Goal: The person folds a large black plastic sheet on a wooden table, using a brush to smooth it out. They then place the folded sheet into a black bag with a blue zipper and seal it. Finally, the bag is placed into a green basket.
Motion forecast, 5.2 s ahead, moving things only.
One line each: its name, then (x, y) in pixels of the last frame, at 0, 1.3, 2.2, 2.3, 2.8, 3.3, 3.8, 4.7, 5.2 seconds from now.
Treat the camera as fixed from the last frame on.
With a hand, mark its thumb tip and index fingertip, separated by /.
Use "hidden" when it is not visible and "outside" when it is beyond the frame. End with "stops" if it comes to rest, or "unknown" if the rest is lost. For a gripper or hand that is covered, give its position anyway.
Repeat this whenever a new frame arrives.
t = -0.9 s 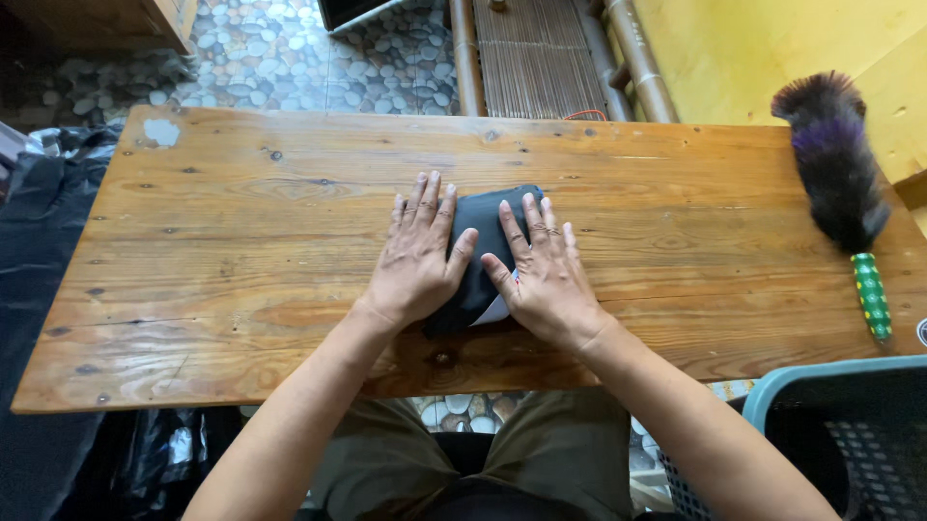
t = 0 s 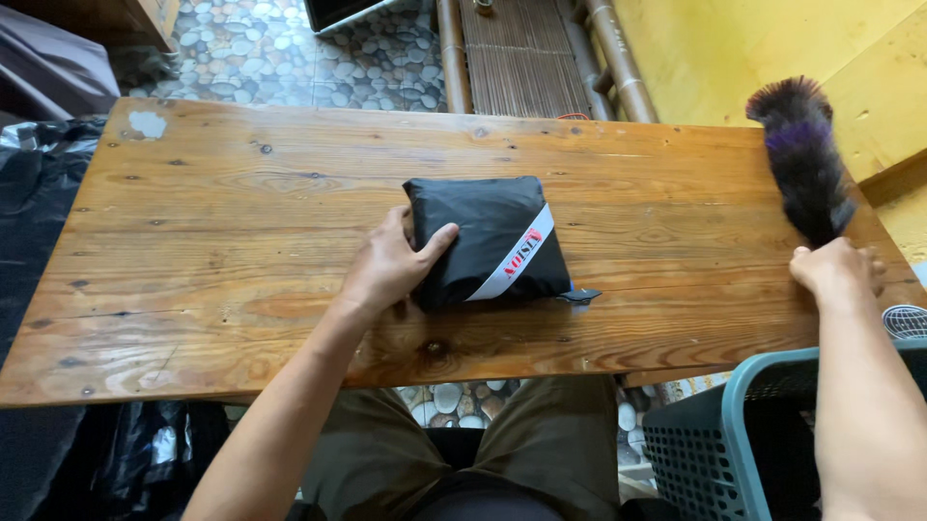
black pouch with blue zipper and white stripe: (487, 242) (487, 242) (514, 186) (530, 179) (515, 244) (515, 244) (515, 244) (515, 244) (528, 225)
feather duster with green handle: (813, 188) (510, 267) (633, 88) (652, 94) (591, 188) (553, 244) (508, 291) (775, 174) (778, 190)
left hand: (455, 229)/(425, 215) (412, 237)/(429, 257) (476, 200)/(442, 144) (469, 217)/(439, 148) (471, 337)/(469, 257) (467, 309)/(455, 263) (465, 306)/(447, 283) (464, 314)/(475, 258) (467, 271)/(474, 209)
right hand: (798, 249)/(843, 253) (626, 362)/(609, 311) (580, 182)/(609, 172) (590, 196)/(624, 178) (639, 281)/(642, 246) (628, 361)/(613, 302) (614, 380)/(594, 322) (783, 232)/(829, 209) (563, 262)/(554, 195)

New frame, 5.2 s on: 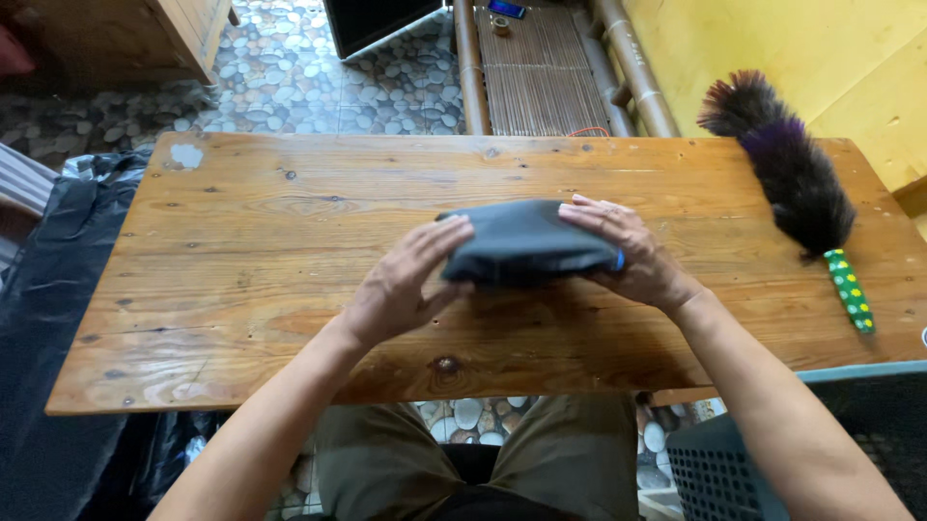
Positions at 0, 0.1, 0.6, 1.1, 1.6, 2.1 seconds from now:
black pouch with blue zipper and white stripe: (529, 243) (524, 219) (500, 223) (509, 236) (819, 342) outside
left hand: (471, 288)/(476, 229) (462, 227)/(457, 210) (459, 155)/(454, 178) (459, 179)/(447, 189) (715, 296)/(685, 307) outside
right hand: (569, 278)/(559, 213) (578, 234)/(582, 212) (553, 184)/(561, 221) (569, 188)/(564, 211) (853, 311)/(850, 281) outside

